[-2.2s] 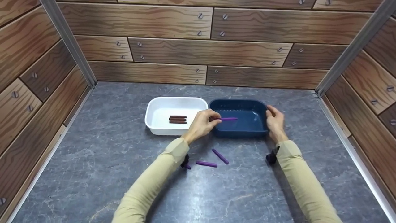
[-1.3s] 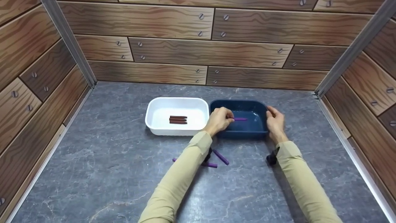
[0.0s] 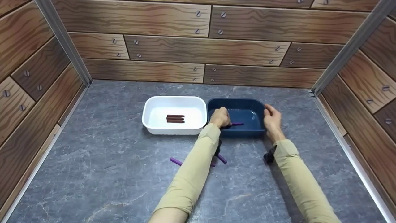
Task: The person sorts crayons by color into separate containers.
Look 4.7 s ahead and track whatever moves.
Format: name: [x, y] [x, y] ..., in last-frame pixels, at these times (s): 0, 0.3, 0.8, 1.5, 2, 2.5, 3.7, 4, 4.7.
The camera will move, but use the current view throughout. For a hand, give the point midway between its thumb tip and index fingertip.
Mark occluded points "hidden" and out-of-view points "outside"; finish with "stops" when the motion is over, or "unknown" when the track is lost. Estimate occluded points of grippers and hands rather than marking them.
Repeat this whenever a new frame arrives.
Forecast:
left hand: [234, 126] [235, 126] [234, 126] [237, 117] [226, 120] [211, 130] [183, 157] [181, 161] [180, 161]

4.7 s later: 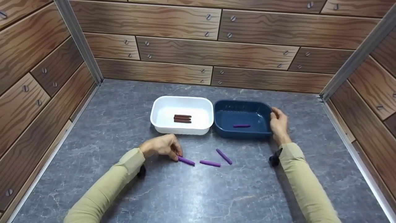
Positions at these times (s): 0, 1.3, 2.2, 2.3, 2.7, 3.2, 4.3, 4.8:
purple crayon: [186, 161] [223, 129] [240, 113] [242, 113] [244, 106] [244, 110] [241, 122] [241, 123]
left hand: [186, 160] [222, 133] [239, 118] [241, 117] [243, 111] [242, 115] [240, 123] [239, 121]

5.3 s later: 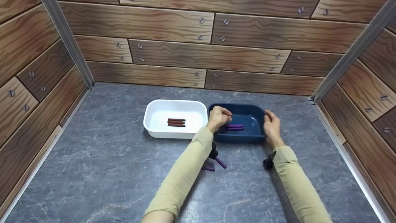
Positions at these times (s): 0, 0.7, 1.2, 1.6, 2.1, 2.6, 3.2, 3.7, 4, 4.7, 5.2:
purple crayon: [208, 169] [208, 169] [208, 169] [208, 169] [208, 169] [208, 169] [208, 169] [208, 169] [206, 169] [206, 169] [209, 161]
left hand: [236, 120] [228, 123] [224, 131] [219, 138] [210, 141] [206, 149] [206, 160] [206, 166] [206, 167] [207, 167] [208, 161]

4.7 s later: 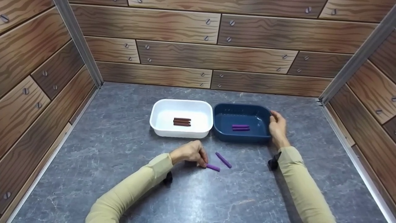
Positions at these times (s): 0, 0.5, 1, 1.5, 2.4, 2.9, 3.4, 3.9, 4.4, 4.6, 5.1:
purple crayon: [211, 167] [212, 160] [217, 151] [220, 144] [226, 134] [230, 128] [234, 123] [239, 122] stops
left hand: [212, 167] [213, 161] [217, 152] [219, 147] [226, 137] [230, 132] [234, 128] [238, 126] [242, 123] stops

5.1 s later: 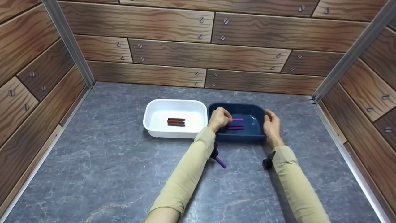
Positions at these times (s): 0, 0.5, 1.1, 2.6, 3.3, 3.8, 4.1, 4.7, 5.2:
left hand: [237, 123] [235, 125] [235, 124] [240, 129] [226, 147] [221, 153] [219, 156] stops

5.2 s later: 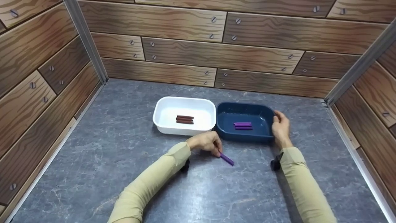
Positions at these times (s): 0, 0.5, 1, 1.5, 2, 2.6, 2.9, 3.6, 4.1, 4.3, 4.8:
purple crayon: [226, 159] [231, 156] [234, 145] [235, 136] [239, 124] [243, 117] [246, 116] [249, 114] [246, 114] [245, 118] [244, 119]
left hand: [225, 157] [230, 155] [231, 146] [233, 138] [236, 127] [241, 121] [244, 120] [248, 118] [246, 118] [244, 122] [244, 123]

